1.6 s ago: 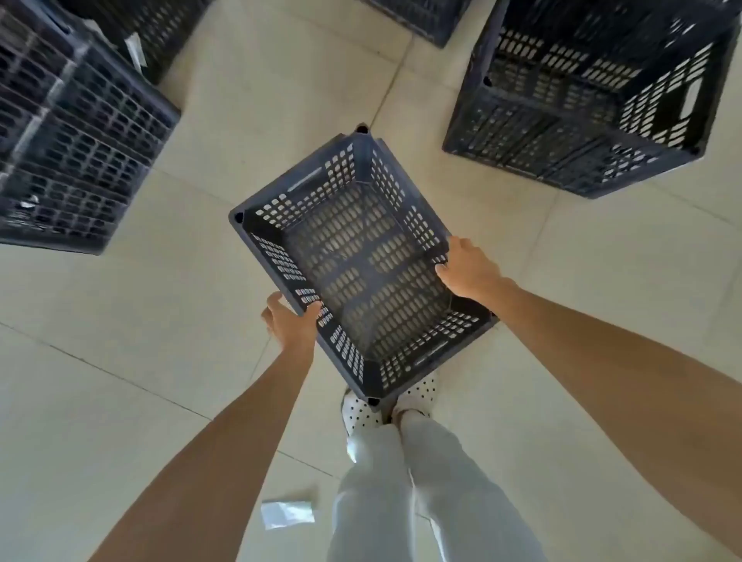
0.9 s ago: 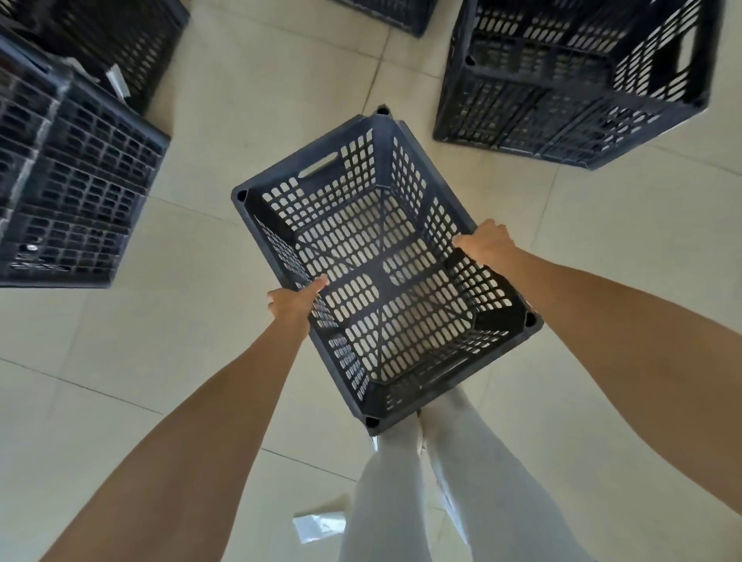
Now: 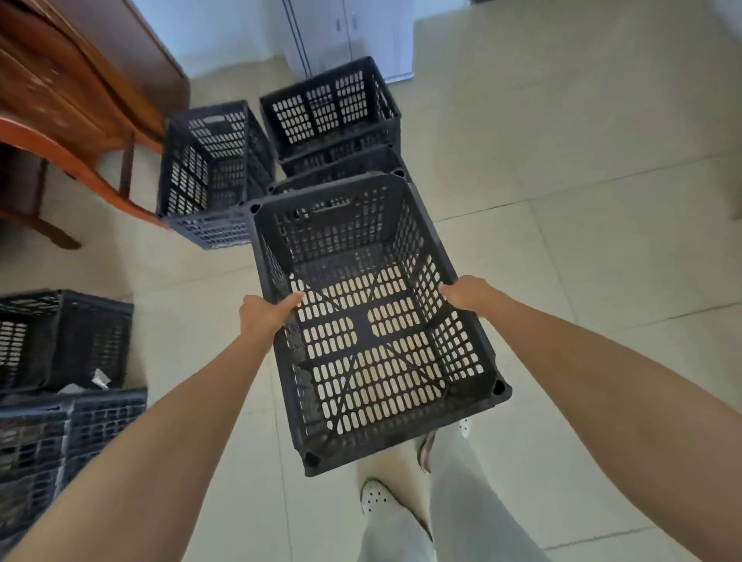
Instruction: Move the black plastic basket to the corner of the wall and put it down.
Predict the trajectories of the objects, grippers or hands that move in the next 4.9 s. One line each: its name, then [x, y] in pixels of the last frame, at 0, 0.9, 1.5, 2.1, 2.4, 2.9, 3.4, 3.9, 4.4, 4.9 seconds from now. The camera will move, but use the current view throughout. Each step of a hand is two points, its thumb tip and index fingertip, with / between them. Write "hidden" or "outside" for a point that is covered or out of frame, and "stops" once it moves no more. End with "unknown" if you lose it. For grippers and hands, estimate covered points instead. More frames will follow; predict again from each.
black plastic basket: [373, 322] [595, 92] outside outside outside outside outside outside outside outside
left hand: [302, 290]/[268, 305] [561, 17]/[531, 31] outside outside outside [719, 2]/[702, 8] outside/[731, 14] outside [741, 13]/[735, 22] outside
right hand: [440, 285]/[458, 288] [717, 42]/[720, 81] outside outside outside outside outside outside outside outside

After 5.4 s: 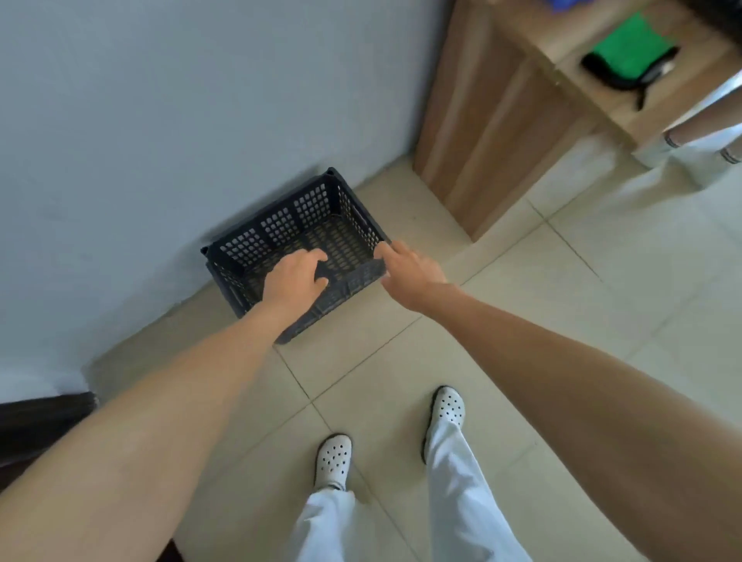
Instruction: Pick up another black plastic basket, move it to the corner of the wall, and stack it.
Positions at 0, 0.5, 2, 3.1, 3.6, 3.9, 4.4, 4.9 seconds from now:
black plastic basket: outside outside outside outside outside outside [638, 521] [439, 463]
left hand: [326, 279]/[325, 257] [480, 375]/[486, 360] outside outside outside outside outside/[730, 544] [452, 465]/[413, 451]
right hand: [385, 273]/[379, 255] [547, 436]/[547, 411] outside outside outside outside outside outside

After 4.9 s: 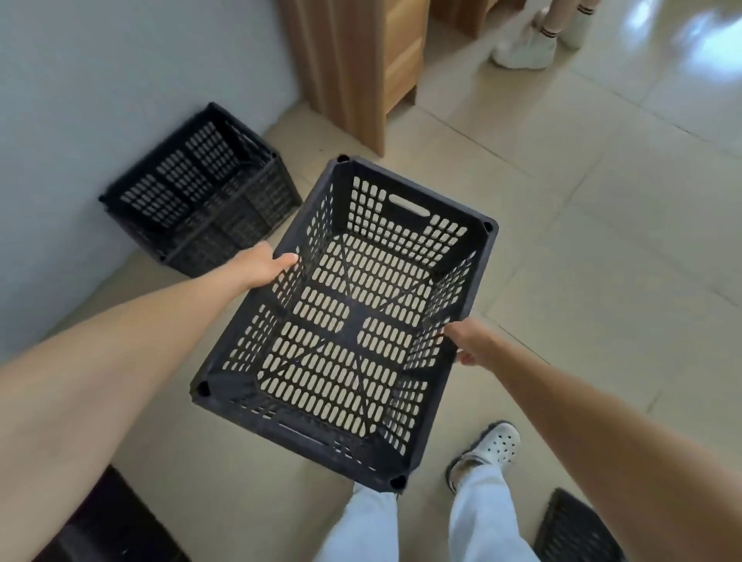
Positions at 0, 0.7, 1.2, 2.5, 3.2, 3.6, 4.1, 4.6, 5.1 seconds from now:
black plastic basket: [350, 322] [101, 260] [74, 146] [94, 86] [112, 95] [108, 97] [106, 101] [105, 100] [120, 97]
left hand: [297, 252]/[272, 263] [34, 183]/[10, 227] [31, 90]/[4, 112] [68, 47]/[56, 29] [83, 70]/[75, 56] [77, 75]/[74, 61] [74, 78]/[71, 64] [145, 111]/[160, 109] [216, 103]/[221, 100]
right hand: [446, 331]/[445, 340] [222, 246]/[231, 265] [181, 172]/[184, 181] [171, 128]/[179, 137] [172, 132]/[182, 141] [170, 136]/[176, 144] [168, 139]/[179, 146] [178, 116]/[202, 116] [222, 79]/[236, 49]

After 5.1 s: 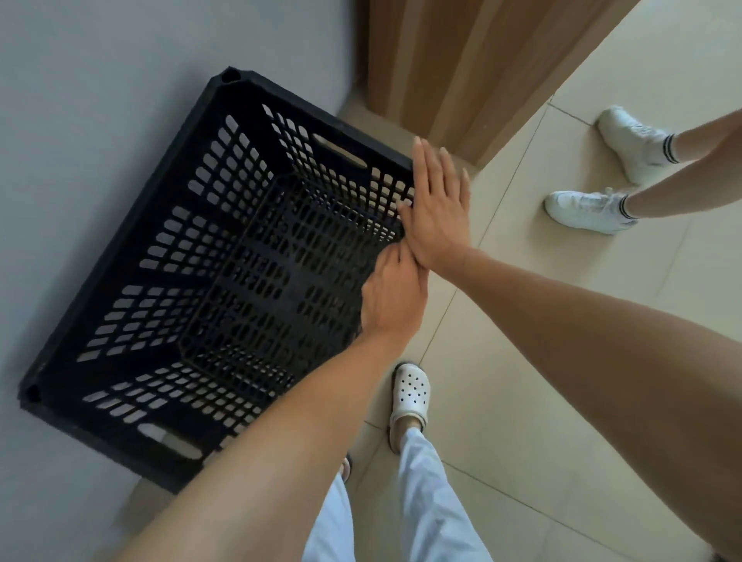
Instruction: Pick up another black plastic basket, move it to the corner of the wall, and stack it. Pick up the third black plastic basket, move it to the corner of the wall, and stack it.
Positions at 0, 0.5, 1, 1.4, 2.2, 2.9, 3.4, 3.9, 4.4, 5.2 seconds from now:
black plastic basket: [249, 278] [240, 285] [286, 280] [274, 287] [275, 291] [262, 290] [261, 296] [248, 307] [248, 289] [273, 184]
left hand: [422, 259]/[409, 238] [353, 197]/[356, 177] [295, 125]/[279, 69] [263, 149]/[264, 80] [148, 300]/[113, 244] [154, 427]/[165, 377] [208, 432]/[199, 439] [216, 433]/[206, 438] [213, 441]/[236, 408] outside
right hand: [402, 200]/[423, 144] [371, 168]/[375, 118] [305, 148]/[298, 76] [313, 160]/[294, 77] [181, 261]/[98, 219] [170, 450]/[173, 389] [226, 486]/[222, 462] [245, 482]/[231, 462] [223, 482]/[228, 433] outside

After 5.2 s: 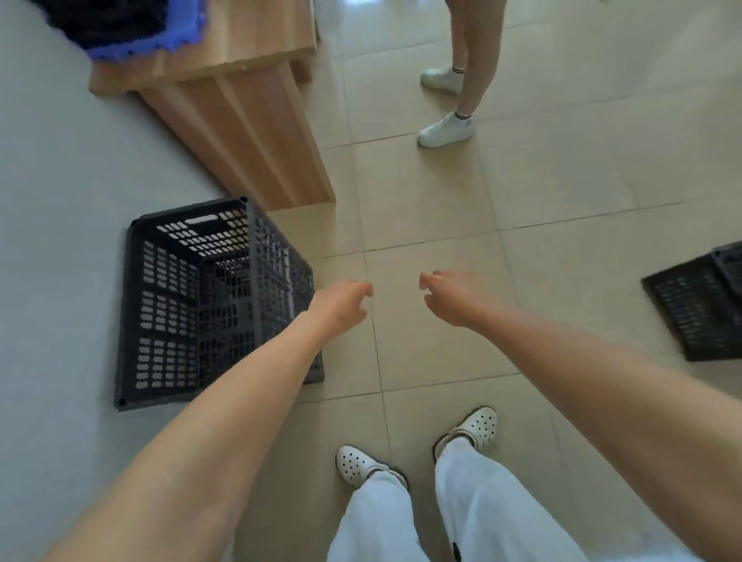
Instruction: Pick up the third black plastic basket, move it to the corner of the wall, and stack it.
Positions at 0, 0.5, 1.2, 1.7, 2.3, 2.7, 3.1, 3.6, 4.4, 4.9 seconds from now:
black plastic basket: hidden outside outside outside outside outside outside outside [703, 148] [493, 240]
left hand: [361, 305]/[370, 289] [635, 210]/[639, 204] outside outside outside outside outside outside [644, 94]/[600, 109] [384, 194]/[321, 205]
right hand: [427, 288]/[422, 279] [726, 248]/[715, 242] outside outside outside outside outside outside outside [594, 115]/[621, 136]

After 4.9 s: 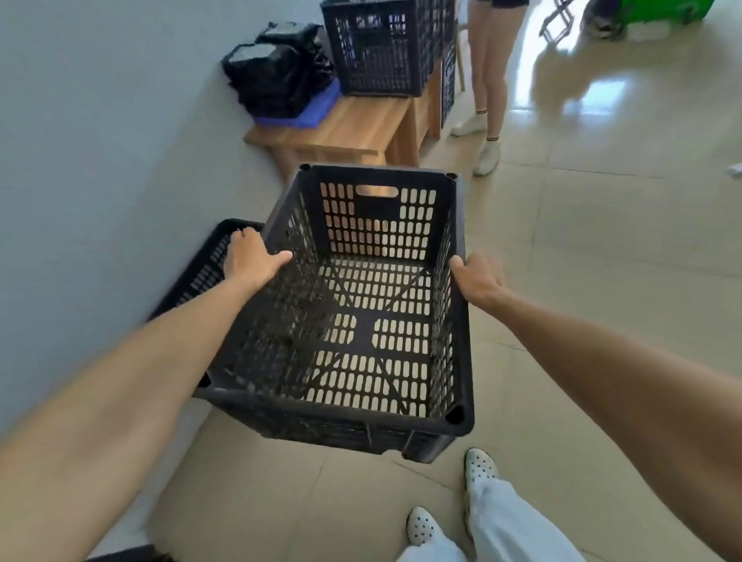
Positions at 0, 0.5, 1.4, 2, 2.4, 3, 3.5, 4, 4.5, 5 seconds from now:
black plastic basket: [354, 313] [226, 262] [168, 228] [168, 228] [173, 227] [176, 219] [168, 221] [186, 218] [188, 220] [177, 230]
left hand: [291, 253]/[256, 245] [173, 227]/[136, 225] [147, 200]/[130, 200] [149, 206]/[132, 196] [180, 199]/[176, 195] [209, 224]/[207, 241] [184, 230]/[179, 240] [211, 258]/[212, 236] [204, 259]/[202, 240] [194, 263]/[190, 248]
right hand: [458, 258]/[465, 280] [297, 220]/[310, 242] [225, 211]/[239, 221] [216, 217]/[233, 190] [219, 199]/[230, 186] [229, 221]/[219, 219] [202, 226]/[193, 222] [233, 227]/[238, 224] [228, 215]/[228, 221] [221, 222]/[215, 228]

